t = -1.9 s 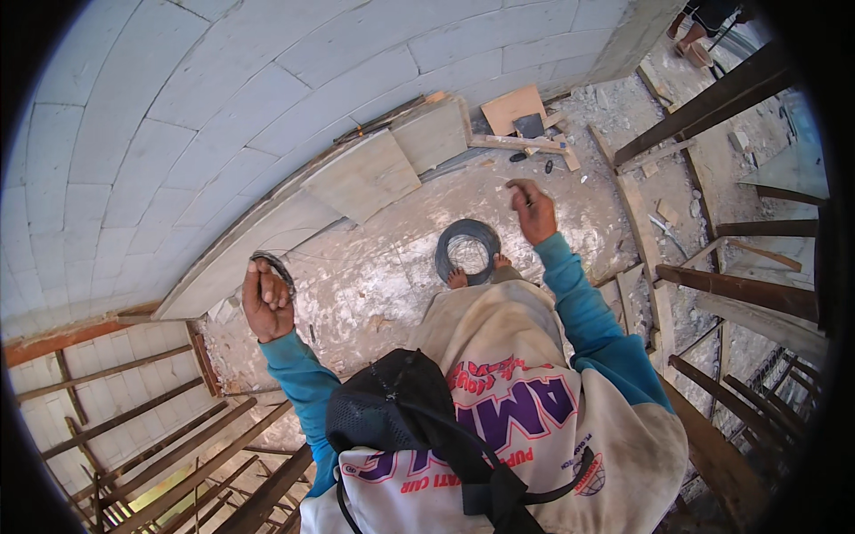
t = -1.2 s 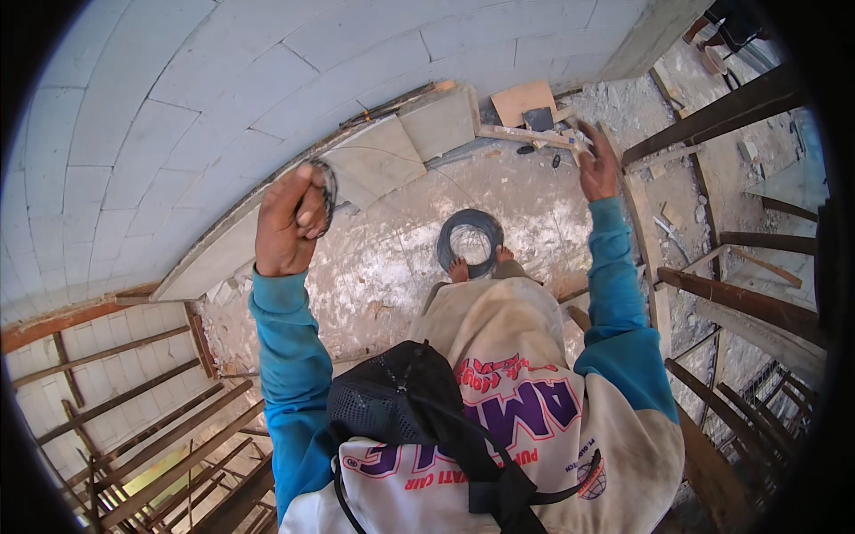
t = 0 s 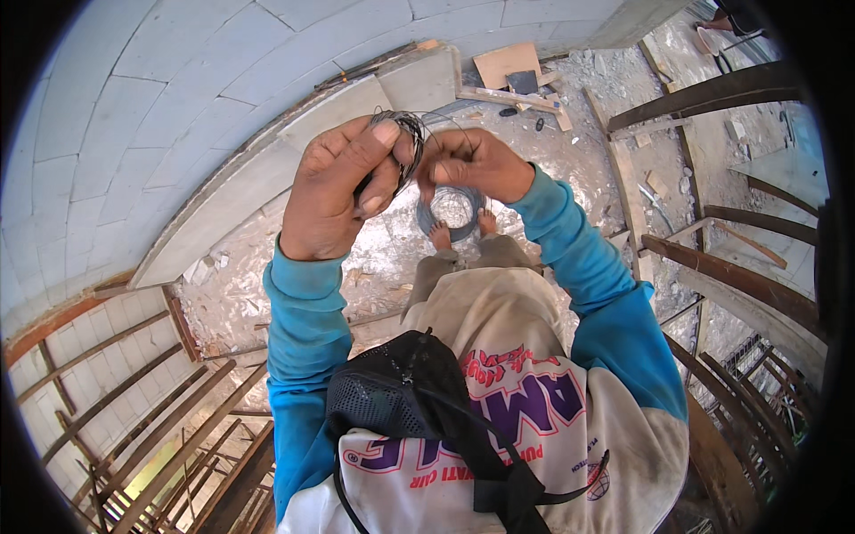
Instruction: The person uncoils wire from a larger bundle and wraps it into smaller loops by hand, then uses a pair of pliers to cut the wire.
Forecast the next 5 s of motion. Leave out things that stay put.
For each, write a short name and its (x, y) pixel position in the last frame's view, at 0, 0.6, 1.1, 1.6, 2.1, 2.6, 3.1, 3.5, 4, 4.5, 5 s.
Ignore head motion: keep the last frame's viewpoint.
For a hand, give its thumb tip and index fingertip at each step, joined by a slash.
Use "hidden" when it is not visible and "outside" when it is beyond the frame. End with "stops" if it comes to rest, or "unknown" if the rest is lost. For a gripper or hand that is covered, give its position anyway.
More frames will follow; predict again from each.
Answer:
small coil of dark wire: (397, 151) (377, 171) (388, 219) (397, 243) (383, 164) (402, 159) (363, 57) (345, 35) hidden hidden hidden
left hand: (386, 121)/(409, 154) (361, 142)/(388, 172) (388, 192)/(404, 224) (395, 223)/(404, 256) (351, 130)/(398, 135) (373, 124)/(411, 126) (281, 14)/outside outside outside outside outside
right hand: (440, 182)/(411, 168) (440, 169)/(386, 168) (467, 167)/(443, 150) (443, 175)/(437, 178) (412, 120)/(404, 123) (419, 120)/(409, 127) (414, 68)/(393, 75) (399, 42)/(381, 39) outside (274, 22)/(261, 48) (345, 78)/(335, 87)

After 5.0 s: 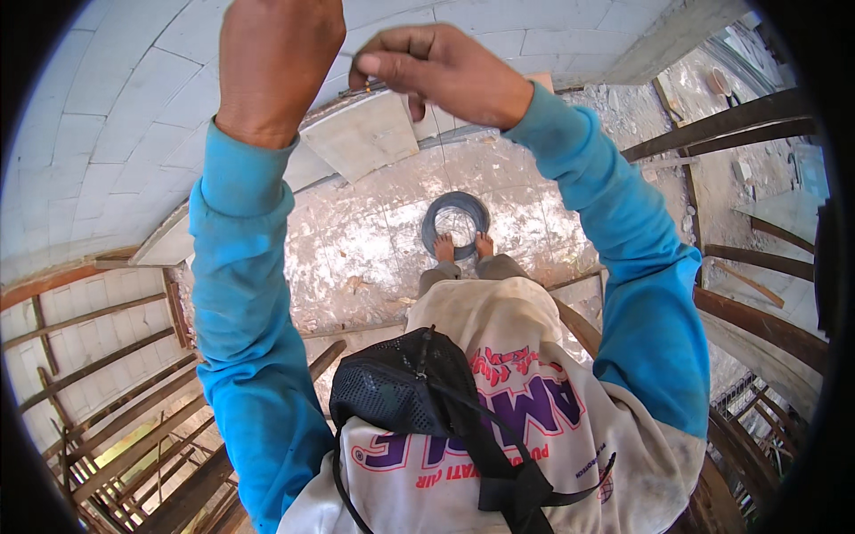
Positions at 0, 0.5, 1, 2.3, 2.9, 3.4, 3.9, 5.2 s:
small coil of dark wire: hidden (398, 164) (362, 75) (228, 282) (215, 271) (208, 259) (218, 288) (278, 322)
left hand: outside (383, 140)/(408, 175) (374, 83)/(365, 77) (208, 277)/(215, 272) (201, 262)/(203, 260) (189, 249)/(198, 250) (203, 283)/(206, 281) (261, 314)/(271, 315)
right hand: (367, 72)/(358, 82) (419, 126)/(413, 124) (398, 133)/(392, 135) (439, 256)/(441, 252) (508, 247)/(509, 245) (412, 252)/(411, 249) (493, 212)/(493, 212) (412, 248)/(410, 253)

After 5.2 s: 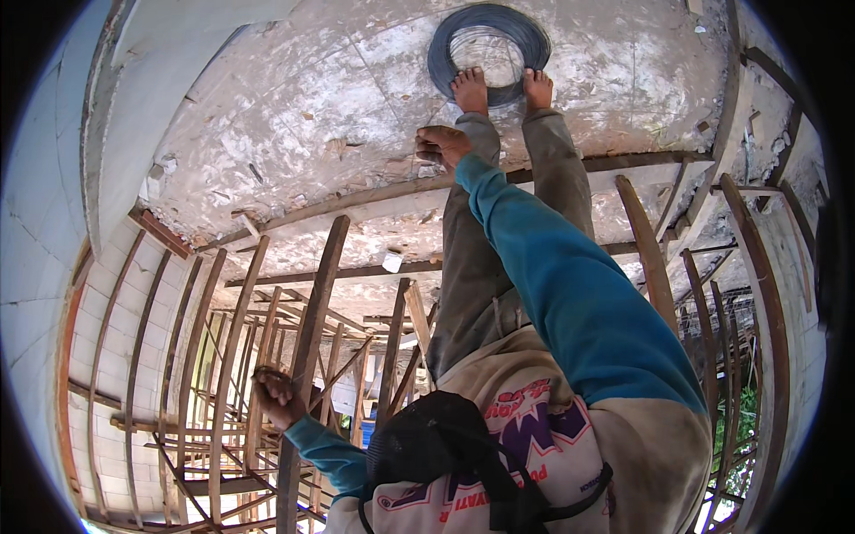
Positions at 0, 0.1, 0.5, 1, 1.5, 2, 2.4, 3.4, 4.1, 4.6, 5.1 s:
small coil of dark wire: (272, 379) (290, 370) (333, 353) (333, 339) (314, 354) (280, 422) (262, 444) (280, 428) (289, 359) (310, 394) (321, 385)
left hand: (249, 382)/(261, 382) (267, 367)/(279, 368) (314, 343)/(324, 346) (318, 327)/(331, 329) (299, 345)/(315, 349) (265, 417)/(266, 418) (250, 437)/(258, 430) (276, 411)/(288, 418) (278, 346)/(294, 350) (304, 381)/(312, 388) (318, 382)/(324, 386)
right hand: (425, 128)/(423, 133) (434, 119)/(430, 124) (470, 110)/(471, 112) (567, 123)/(566, 118) (611, 87)/(599, 85) (433, 178)/(439, 164) (414, 171)/(418, 167) (452, 119)/(449, 123) (462, 118)/(463, 115) (469, 100)/(464, 100) (516, 88)/(507, 89)

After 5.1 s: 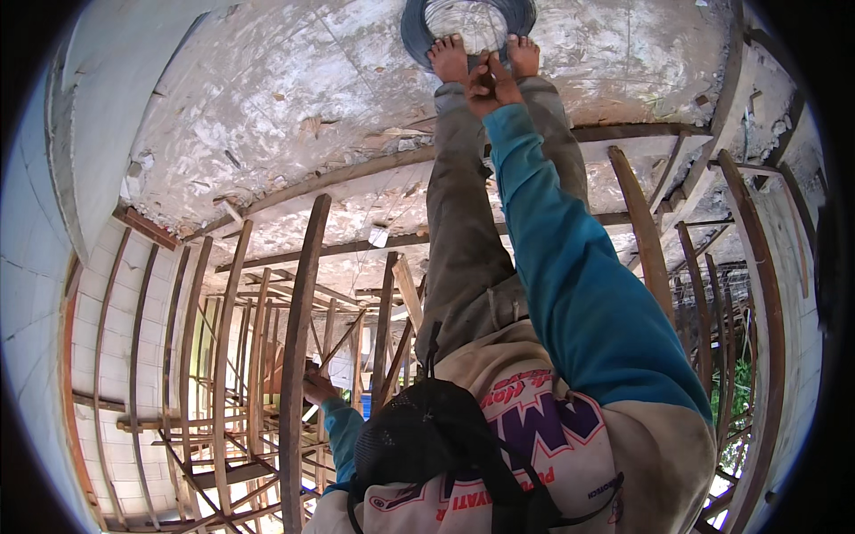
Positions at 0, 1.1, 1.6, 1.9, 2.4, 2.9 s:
small coil of dark wire: (311, 375) (307, 398) (304, 412) (291, 426) (268, 422) (247, 415)
left hand: (308, 373)/(314, 375) (304, 387)/(306, 389) (296, 402)/(298, 405) (287, 416)/(292, 418) (258, 415)/(263, 417) (238, 406)/(241, 407)
right hand: (494, 56)/(484, 57) (544, 125)/(515, 128) (505, 161)/(495, 166) (581, 127)/(570, 133) (690, 117)/(690, 127) (716, 141)/(713, 139)

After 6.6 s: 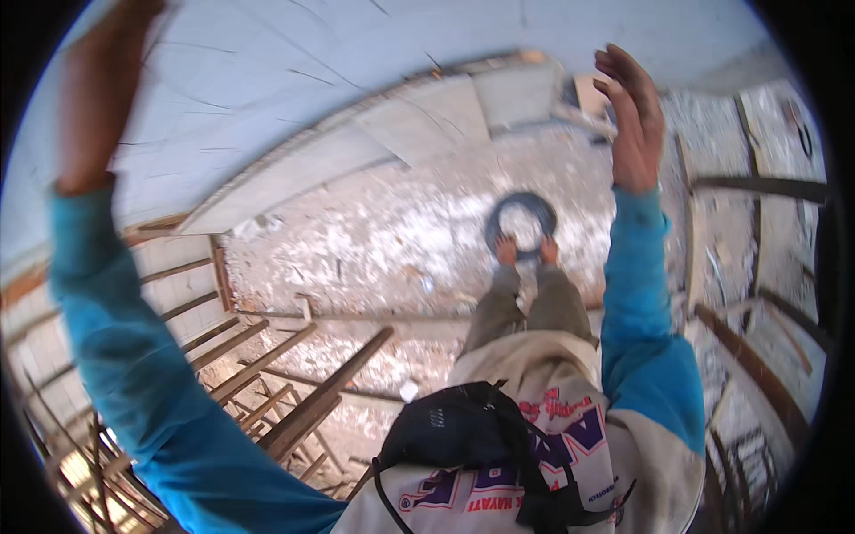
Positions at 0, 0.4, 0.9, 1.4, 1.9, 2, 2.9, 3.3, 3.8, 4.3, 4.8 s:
small coil of dark wire: hidden (158, 129) (304, 375) (221, 218) (361, 253) (362, 245) (354, 236) (330, 231) (266, 268) (290, 268) (307, 262)
left hand: (142, 22)/outside (180, 139)/(167, 151) (281, 367)/(330, 379) (233, 213)/(230, 175) (384, 269)/(375, 267) (379, 254)/(370, 258) (370, 228)/(376, 246) (331, 208)/(351, 226) (243, 246)/(266, 255) (267, 245)/(289, 255) (288, 241)/(308, 251)
right hand: (621, 84)/(614, 50) (246, 176)/(254, 138) (399, 219)/(398, 211) (407, 285)/(396, 273) (439, 197)/(412, 195) (452, 198)/(430, 176) (471, 193)/(467, 181) (463, 216)/(465, 203) (432, 235)/(422, 214) (408, 244)/(400, 224) (444, 235)/(427, 229)

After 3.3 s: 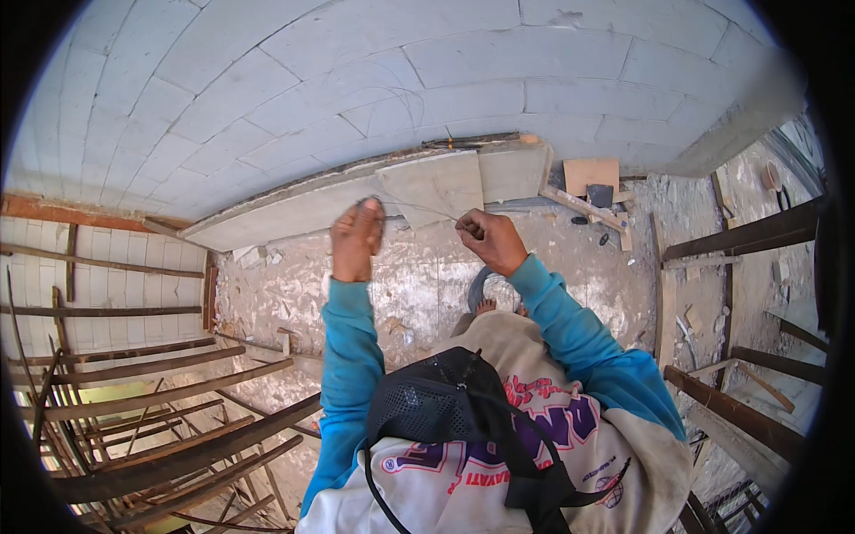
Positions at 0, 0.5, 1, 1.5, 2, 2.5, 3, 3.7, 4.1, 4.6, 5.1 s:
small coil of dark wire: (370, 218) (317, 228) (333, 236) (346, 237) (339, 239) (317, 246) (226, 234) (345, 212) (358, 226) (358, 225) (331, 216)
left hand: (376, 201)/(385, 218) (307, 205)/(320, 220) (323, 213)/(335, 226) (337, 217)/(348, 230) (331, 216)/(342, 230) (304, 226)/(317, 239) (217, 211)/(228, 224) (362, 211)/(362, 225) (375, 229)/(375, 236) (368, 231)/(376, 239) (346, 218)/(355, 227)
right hand: (461, 236)/(463, 228) (438, 241)/(433, 228) (419, 245)/(416, 230) (447, 241)/(435, 236) (444, 261)/(433, 253) (473, 247)/(458, 236) (510, 194)/(498, 194) (444, 165)/(401, 178) (405, 199)/(400, 167) (493, 159)/(465, 141) (502, 141)/(485, 129)

